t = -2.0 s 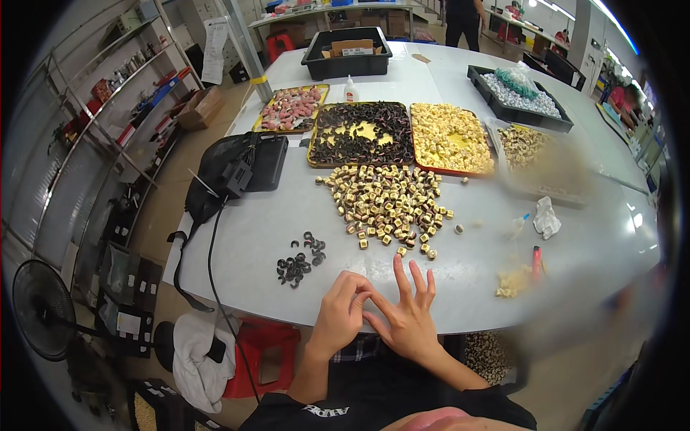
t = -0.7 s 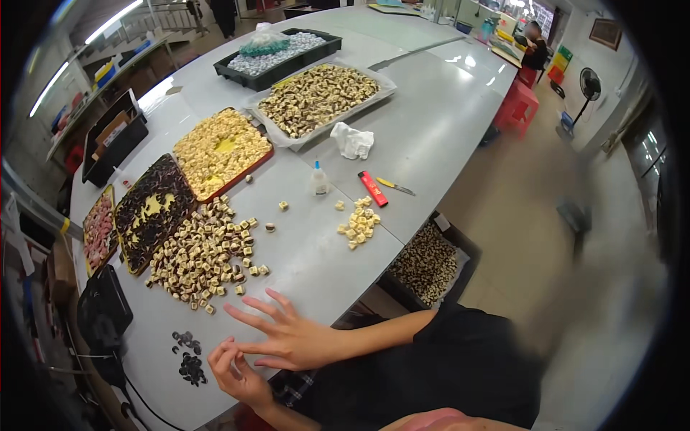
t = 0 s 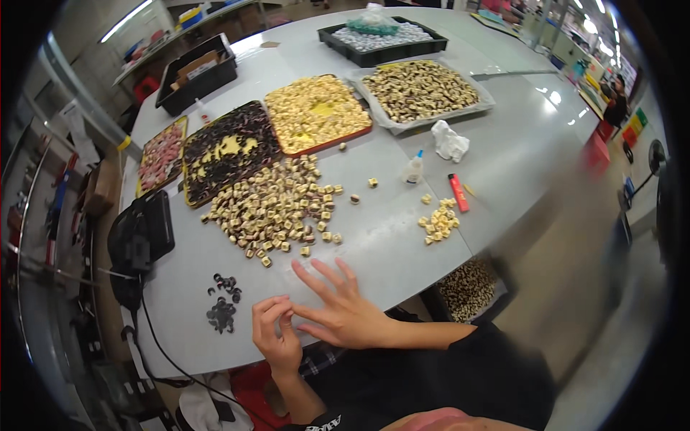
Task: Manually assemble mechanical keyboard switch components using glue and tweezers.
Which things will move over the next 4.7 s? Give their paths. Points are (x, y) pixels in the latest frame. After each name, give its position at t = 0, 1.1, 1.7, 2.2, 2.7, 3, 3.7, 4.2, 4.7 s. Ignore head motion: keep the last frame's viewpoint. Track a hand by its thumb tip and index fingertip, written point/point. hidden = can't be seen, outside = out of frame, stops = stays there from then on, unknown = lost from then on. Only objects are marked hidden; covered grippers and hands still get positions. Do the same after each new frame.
left hand: (286, 308)/(283, 308) (291, 309)/(286, 309) (290, 309)/(285, 310) (302, 318)/(289, 319) (302, 311)/(290, 307) (301, 311)/(293, 311) (292, 303)/(281, 286) (286, 296)/(282, 286) (302, 288)/(295, 280)
right hand: (305, 330)/(290, 308) (308, 328)/(291, 308) (306, 328)/(287, 305) (319, 316)/(292, 293) (312, 318)/(285, 304) (315, 318)/(290, 303) (302, 331)/(293, 307) (303, 333)/(291, 304) (322, 315)/(305, 299)

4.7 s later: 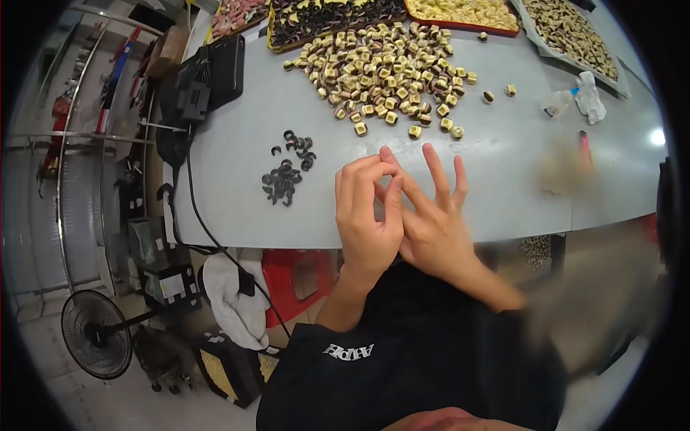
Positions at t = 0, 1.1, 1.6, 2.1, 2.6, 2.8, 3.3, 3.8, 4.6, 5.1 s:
left hand: (392, 179)/(389, 166) (418, 251)/(383, 215) (409, 266)/(394, 244) (420, 274)/(420, 267) (419, 277)/(424, 263) (421, 278)/(425, 263) (425, 278)/(427, 263) (430, 237)/(427, 237) (414, 240)/(414, 219) (409, 241)/(403, 213)
right hand: (400, 219)/(387, 192) (418, 250)/(404, 242) (405, 273)/(394, 268) (443, 289)/(424, 290) (451, 287)/(437, 279) (454, 295)/(443, 277) (451, 288)/(454, 276) (440, 271)/(444, 275) (429, 255)/(420, 236) (425, 257)/(420, 240)

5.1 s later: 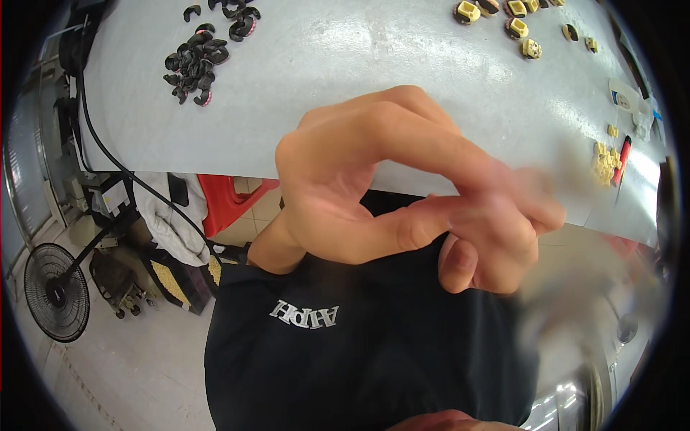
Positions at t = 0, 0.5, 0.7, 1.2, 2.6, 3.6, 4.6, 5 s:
small blade with yellow handle: (623, 178) (623, 178) (623, 178) (630, 183) (402, 16) (368, 3) (334, 56) (401, 105)
left hand: (465, 240)/(470, 178) (435, 147)/(437, 126) (445, 141)/(454, 134) (430, 120)/(443, 117) (369, 18)/(381, 11) outside (338, 44)/(332, 39) (401, 105)/(358, 96)
right hand: (461, 245)/(453, 205) (580, 231)/(585, 204) (634, 202)/(642, 200) (624, 188)/(625, 188) (546, 61)/(590, 63) (542, 18)/(569, 16) (515, 56)/(558, 53) (498, 85)/(545, 47)

